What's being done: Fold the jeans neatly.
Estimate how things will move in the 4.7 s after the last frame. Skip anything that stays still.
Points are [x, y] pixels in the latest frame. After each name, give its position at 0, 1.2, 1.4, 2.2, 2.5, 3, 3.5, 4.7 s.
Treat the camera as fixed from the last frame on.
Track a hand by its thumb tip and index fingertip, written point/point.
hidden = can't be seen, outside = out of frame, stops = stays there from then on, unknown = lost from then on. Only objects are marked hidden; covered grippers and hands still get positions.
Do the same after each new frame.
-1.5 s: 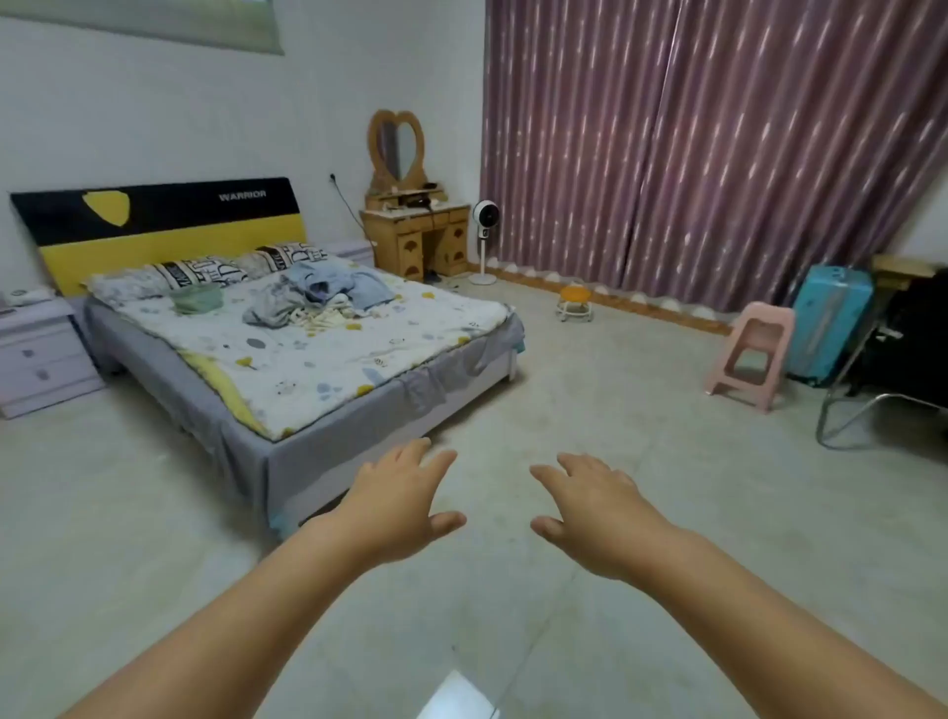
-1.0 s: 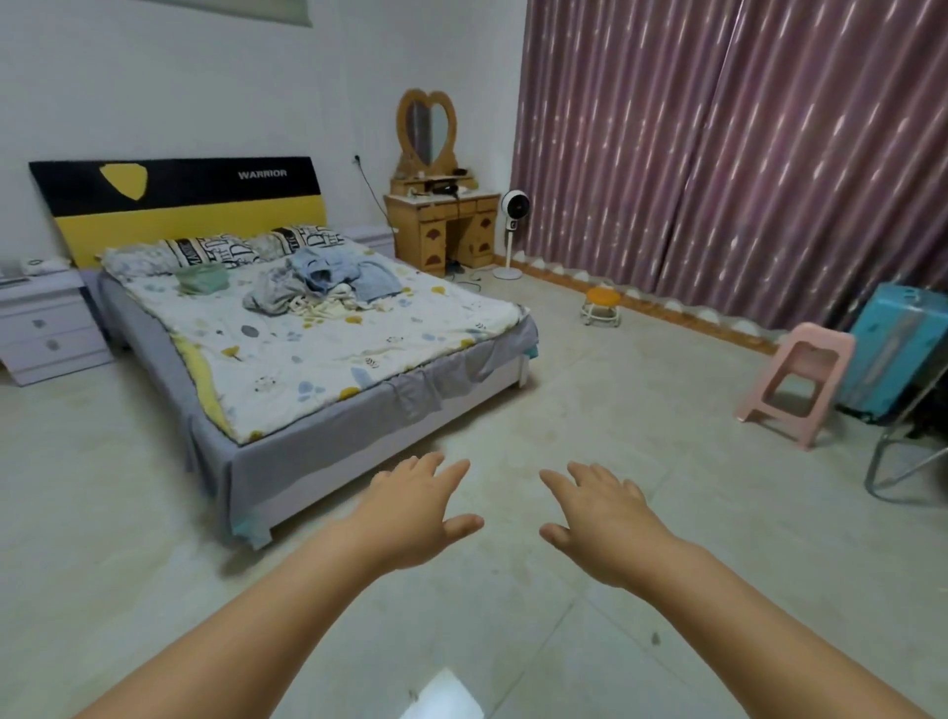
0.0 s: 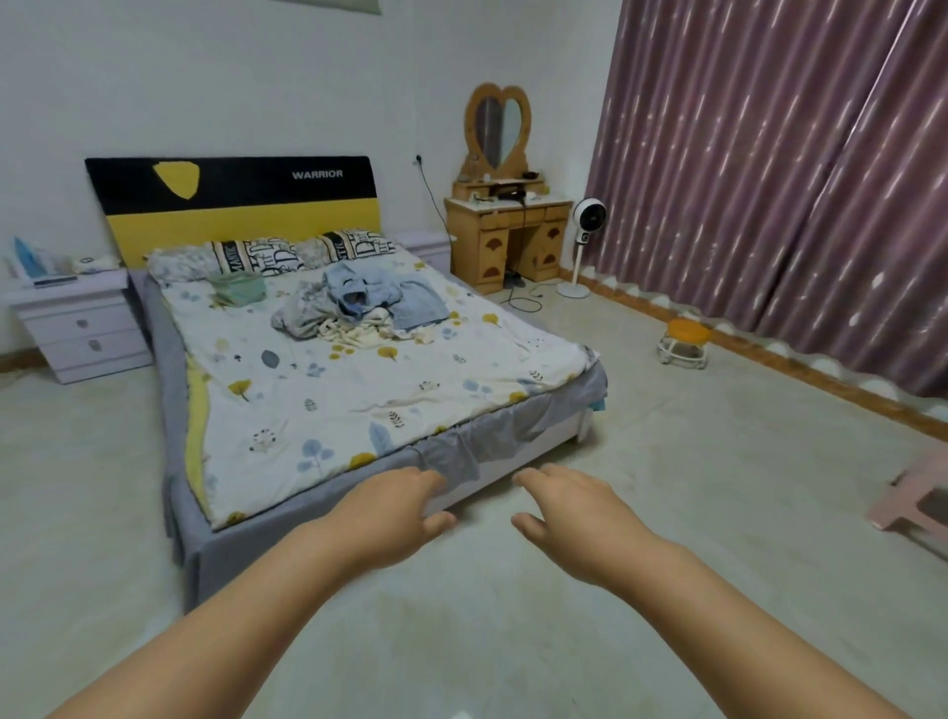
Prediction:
light blue jeans: [379, 292] [379, 292] [379, 292] [379, 292] [379, 292] [379, 292] [374, 286] [382, 238]
left hand: [457, 506]/[450, 470] [439, 337]/[435, 317] [427, 329]/[419, 313] [418, 280]/[406, 280] [388, 279]/[380, 280] [360, 281]/[357, 282] [351, 295]/[344, 278] [339, 213]/[338, 219]
right hand: [510, 501]/[510, 468] [470, 328]/[463, 322] [460, 316]/[452, 309] [436, 277]/[431, 276] [412, 274]/[410, 275] [395, 281]/[393, 280] [385, 305]/[370, 288] [390, 181]/[389, 182]

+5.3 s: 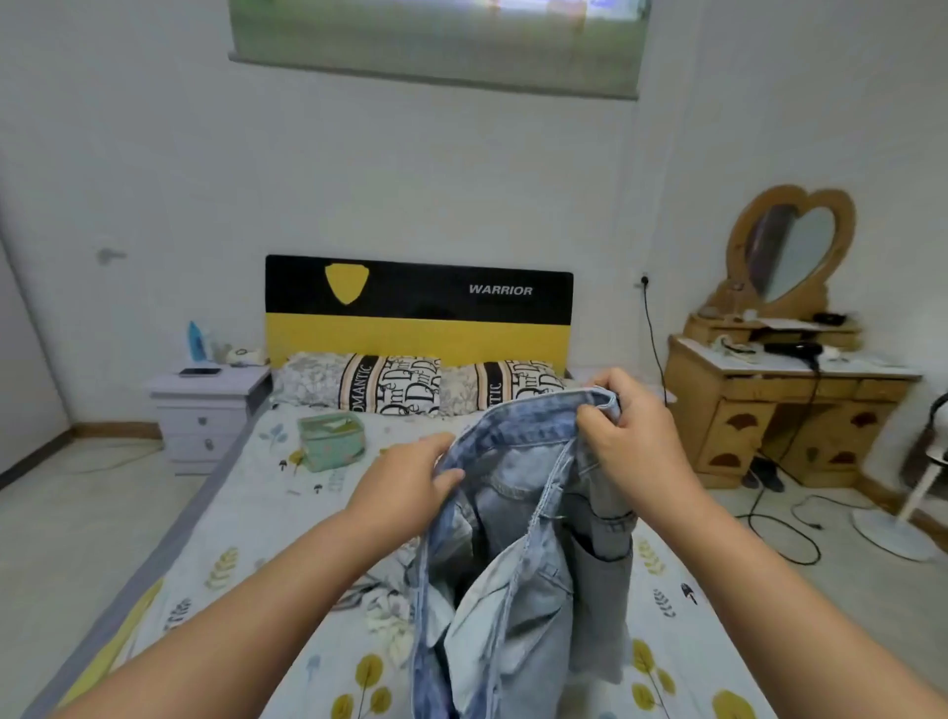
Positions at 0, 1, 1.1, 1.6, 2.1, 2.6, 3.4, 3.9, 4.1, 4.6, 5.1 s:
light blue jeans: [530, 556] [532, 591] [538, 593] [565, 620] [651, 562] [666, 668] outside outside outside outside outside
left hand: [464, 467]/[448, 464] [361, 435]/[385, 439] [382, 466]/[396, 467] [414, 461]/[405, 482] [459, 175]/[430, 218] [581, 321]/[571, 344] [714, 612]/[700, 606] [704, 685]/[693, 668] [703, 677]/[694, 649] outside outside/[677, 690]
right hand: [580, 407]/[580, 416] [697, 555]/[680, 552] [687, 553]/[682, 536] [715, 552]/[706, 552] outside outside outside outside outside outside outside

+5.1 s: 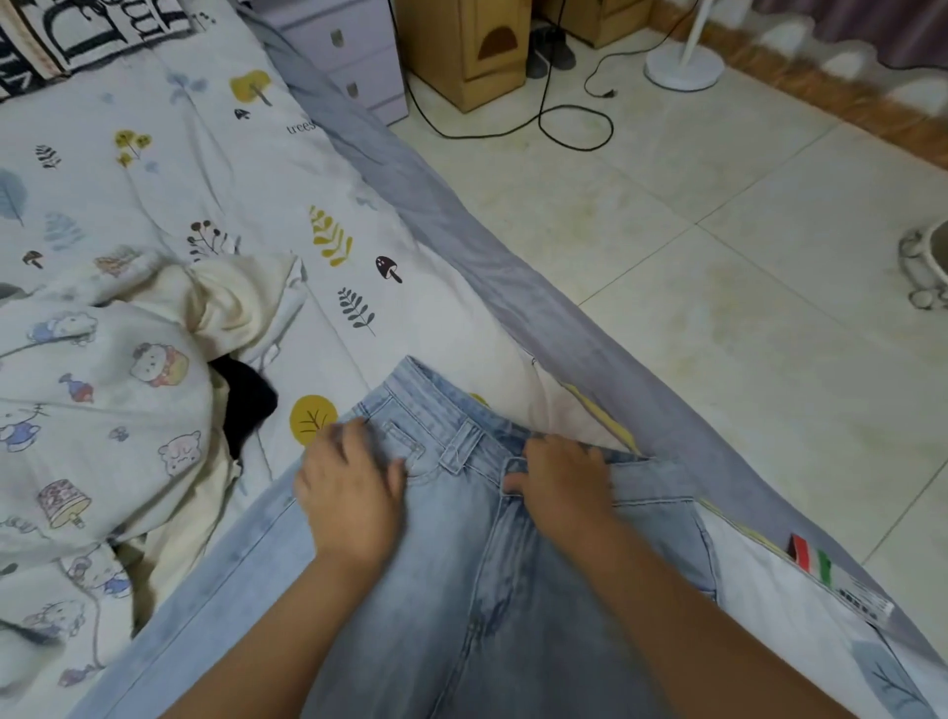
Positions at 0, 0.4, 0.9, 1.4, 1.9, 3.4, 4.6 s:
light blue jeans: [474, 593] [446, 582] [428, 611] outside outside outside outside
left hand: [397, 469]/[359, 444] [372, 454]/[333, 418] [359, 536]/[350, 526] outside outside outside outside
right hand: [505, 457]/[522, 453] [486, 455]/[517, 400] [454, 522]/[467, 479] outside outside outside outside

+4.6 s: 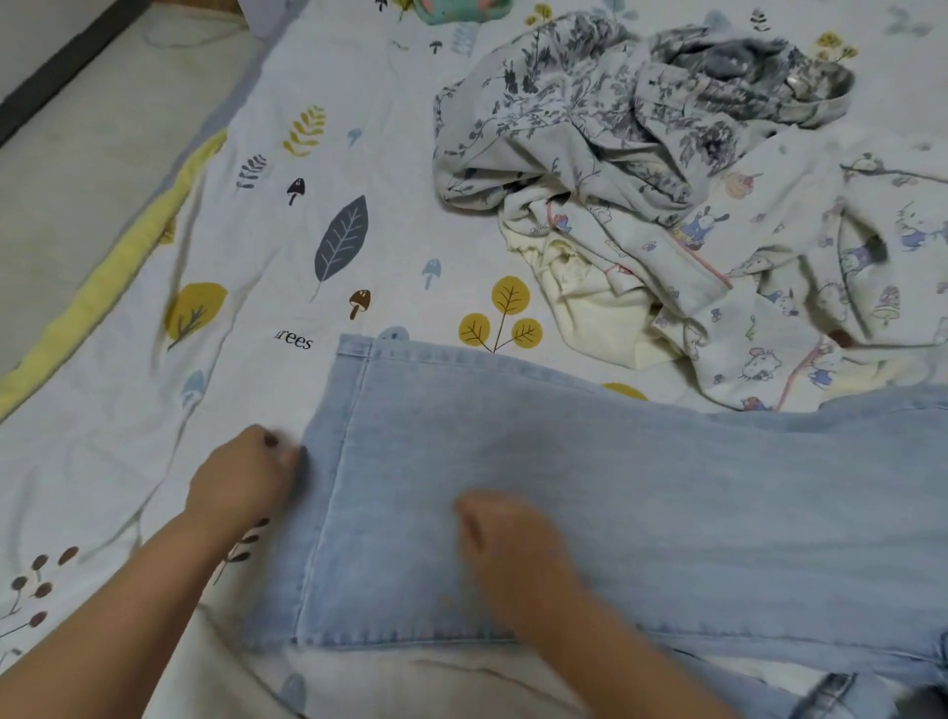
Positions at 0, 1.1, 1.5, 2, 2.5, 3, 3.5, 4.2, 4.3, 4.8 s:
light blue jeans: [637, 519] [630, 469] [760, 526] [874, 598] [900, 663] [902, 709] [762, 565] [715, 578] [714, 576] [705, 579]
left hand: [295, 443]/[272, 455] [418, 426]/[398, 385] [514, 466]/[515, 450] outside/[669, 676] outside/[665, 696] outside [460, 602]/[432, 627] [358, 547]/[375, 543] [393, 645]/[379, 624] [339, 533]/[339, 554]
right hand: [470, 513]/[459, 517] [496, 446]/[515, 403] [552, 506]/[535, 484] outside/[680, 691] outside [945, 666]/outside [650, 680]/[669, 590] [578, 713]/[587, 637] outside/[593, 666] [659, 665]/[660, 620]

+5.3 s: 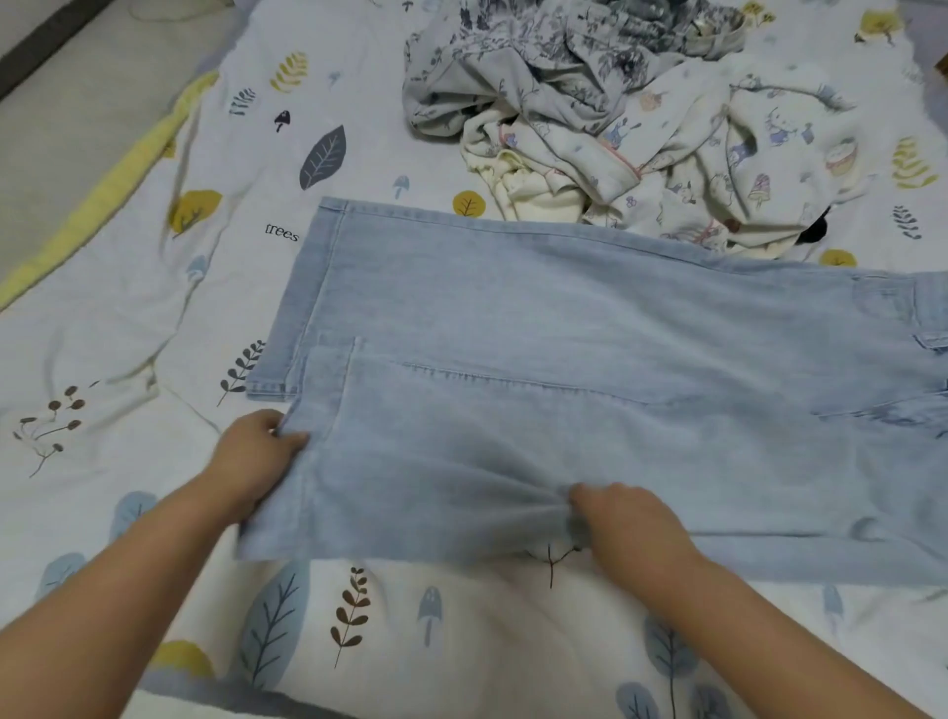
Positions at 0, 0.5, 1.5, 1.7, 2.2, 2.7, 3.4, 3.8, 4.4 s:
light blue jeans: [607, 400] [567, 426] [567, 398] [567, 398] [567, 398] [612, 400] [625, 348] [600, 364] [618, 367]
left hand: [302, 434]/[299, 437] [312, 393]/[282, 401] [446, 417]/[435, 401] [512, 425]/[512, 422] [741, 491]/[733, 477] [912, 589]/[803, 504] [765, 304]/[775, 302] [663, 279]/[640, 265] [743, 261]/[721, 250]
right hand: [589, 504]/[568, 487] [587, 408]/[599, 375] [525, 443]/[524, 449] [591, 454]/[577, 442] [855, 535]/[842, 473] [932, 578]/[929, 554] outside [917, 306]/[945, 303] [905, 315]/[946, 330]

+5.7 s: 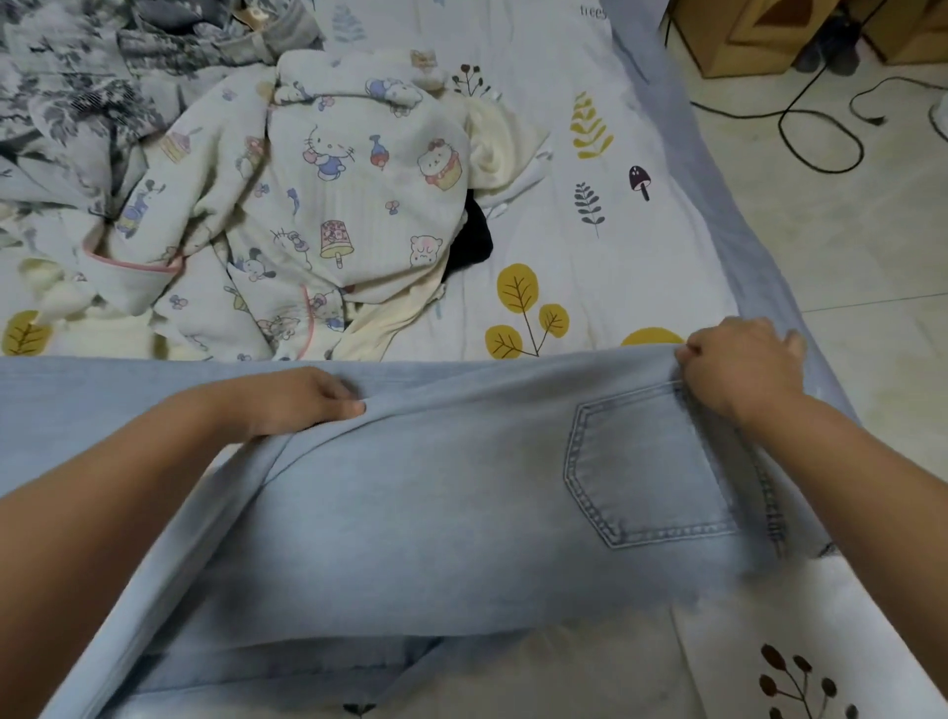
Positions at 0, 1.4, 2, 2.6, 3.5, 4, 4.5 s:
light blue jeans: [400, 504] [420, 466] [319, 505] [350, 486] [349, 482] [392, 481] [338, 510]
left hand: [363, 398]/[350, 429] [72, 641]/[109, 569] outside outside outside outside [24, 422]/[61, 372]
right hand: [698, 341]/[696, 349] [284, 682]/[250, 588] [103, 432]/[103, 427] [43, 557]/[99, 520] [138, 625]/[108, 552] [86, 690]/[121, 624] [283, 410]/[285, 403]

